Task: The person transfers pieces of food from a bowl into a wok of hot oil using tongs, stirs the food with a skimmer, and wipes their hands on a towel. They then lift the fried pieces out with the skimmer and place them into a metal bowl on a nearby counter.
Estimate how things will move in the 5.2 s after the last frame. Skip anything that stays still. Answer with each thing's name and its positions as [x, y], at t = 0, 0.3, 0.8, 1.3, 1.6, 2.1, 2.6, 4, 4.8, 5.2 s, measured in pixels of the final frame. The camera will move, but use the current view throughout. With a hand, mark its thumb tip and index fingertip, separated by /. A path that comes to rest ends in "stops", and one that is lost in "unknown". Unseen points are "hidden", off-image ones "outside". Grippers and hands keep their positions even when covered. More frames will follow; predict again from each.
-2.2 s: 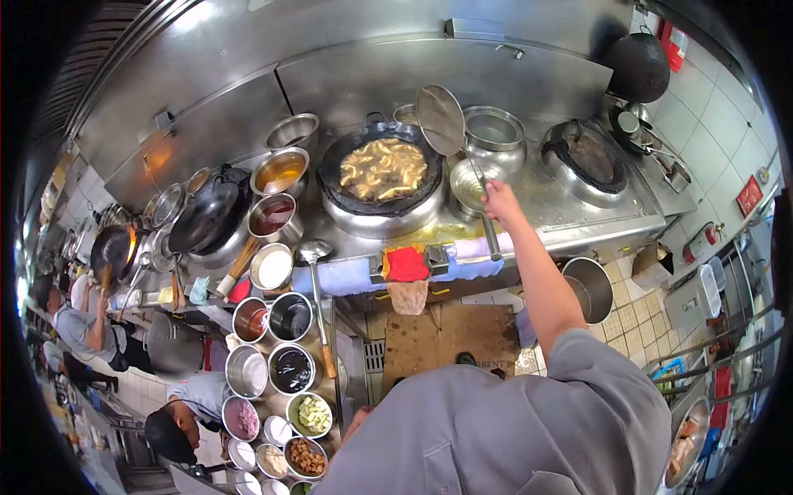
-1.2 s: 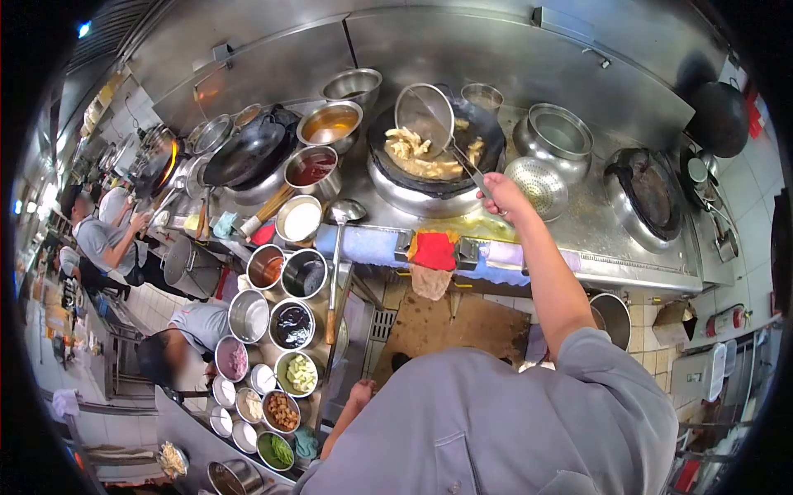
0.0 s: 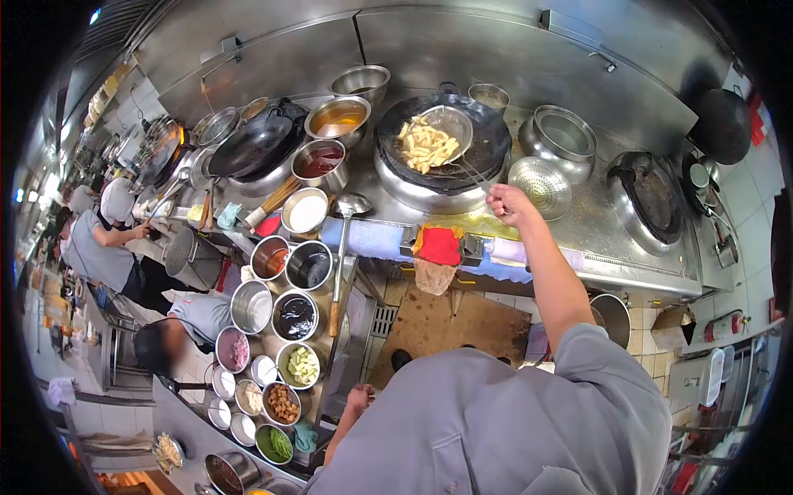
wire mesh skimmer: [446, 136] [458, 115] [461, 101] [472, 120] [461, 119] [486, 108] [483, 108] [472, 115] [492, 125] [461, 149]
fried food pieces: [426, 144] [444, 137] [430, 144] [430, 144] [430, 144] [430, 144] [430, 144] [430, 144] [430, 144] [439, 139]
right hand: [491, 189]/[490, 189] [505, 177]/[501, 175] [514, 162]/[510, 161] [507, 180]/[504, 176] [507, 182]/[506, 177] [516, 166]/[515, 164] [524, 163]/[521, 164] [549, 184]/[545, 174] [543, 169]/[537, 166] [521, 186]/[517, 184]

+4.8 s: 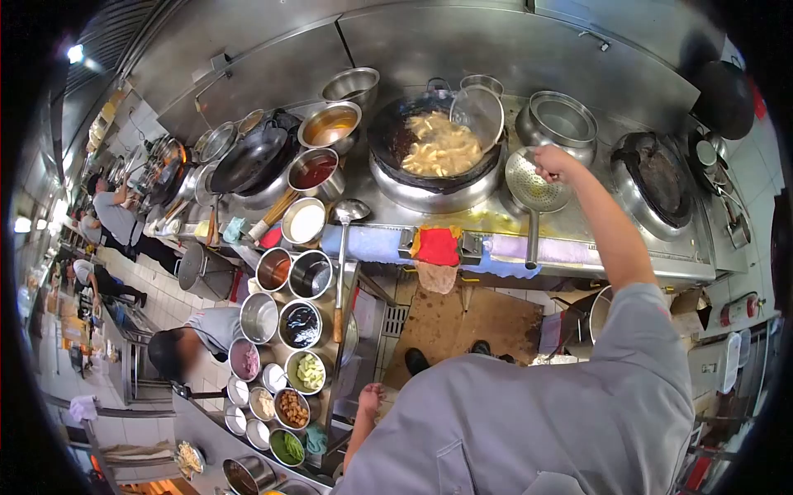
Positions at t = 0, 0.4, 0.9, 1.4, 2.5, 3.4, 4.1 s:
wire mesh skimmer: [478, 120] [448, 148] [420, 142] [486, 114] [563, 110] [426, 132] [468, 122]
fried food pieces: [441, 145] [421, 142] [402, 142] [468, 112] [541, 182] stops
left hand: [377, 384]/[380, 385] [378, 400]/[382, 401] [377, 387]/[381, 387] [377, 387]/[381, 387] [475, 303]/[472, 284] [392, 401]/[394, 401] [381, 387]/[383, 386]
right hand: [536, 161]/[529, 158] [514, 180]/[510, 179] [480, 186]/[483, 187] [550, 189]/[548, 187] [608, 216]/[605, 207] [468, 180]/[466, 175] [542, 200]/[536, 193]

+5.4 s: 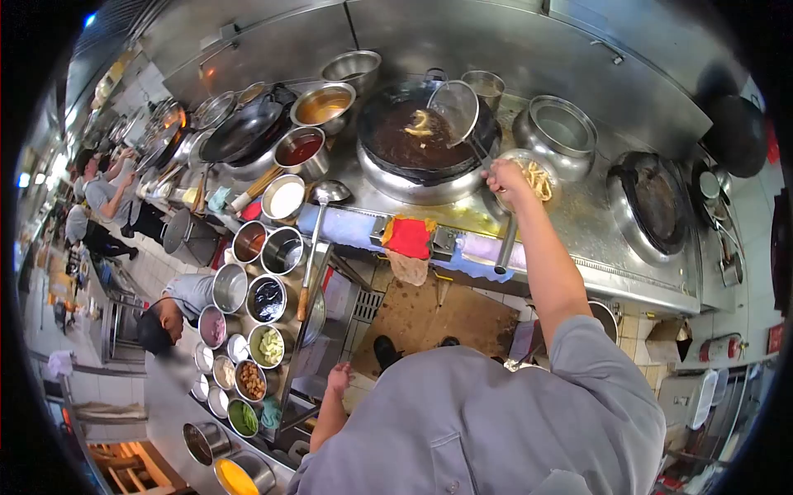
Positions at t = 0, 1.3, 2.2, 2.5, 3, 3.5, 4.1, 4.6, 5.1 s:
wire mesh skimmer: [454, 114] [639, 151] [590, 134] [660, 256] [633, 492] outside outside [670, 392] [575, 413]
perforated steel strainer ladle: [524, 182] [524, 182] [530, 187] [560, 203] [598, 442] outside outside [566, 221] [523, 179]
fried food pieces: [535, 181] [535, 181] [534, 186] [567, 209] [594, 461] outside outside stops
left hand: [348, 364]/[349, 364] [501, 255]/[509, 266] [502, 235]/[506, 237] [505, 258]/[514, 259] [538, 441]/[536, 454] outside outside [530, 299]/[534, 298] [512, 225]/[521, 230]
right hand: [492, 166]/[490, 160] [635, 229]/[637, 223] [569, 244]/[576, 236] [575, 335]/[583, 328] outside outside outside [580, 448]/[584, 445] [552, 409]/[549, 409]

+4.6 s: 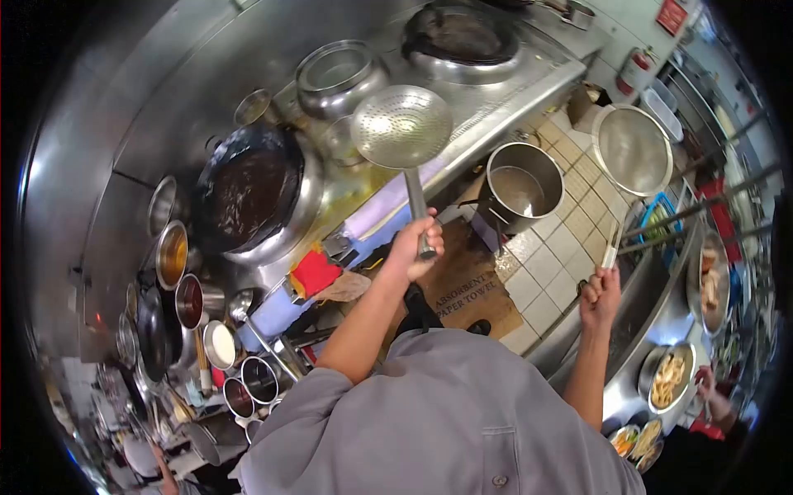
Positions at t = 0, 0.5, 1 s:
wire mesh skimmer: [632, 151] [579, 241] [512, 247]
perforated steel strainer ladle: [401, 129] [345, 135] [346, 129]
left hand: [431, 221]/[434, 214] [364, 181]/[376, 175] [348, 287]/[365, 292]
right hand: [610, 269]/[610, 264] [559, 257]/[557, 261] [498, 241]/[497, 238]

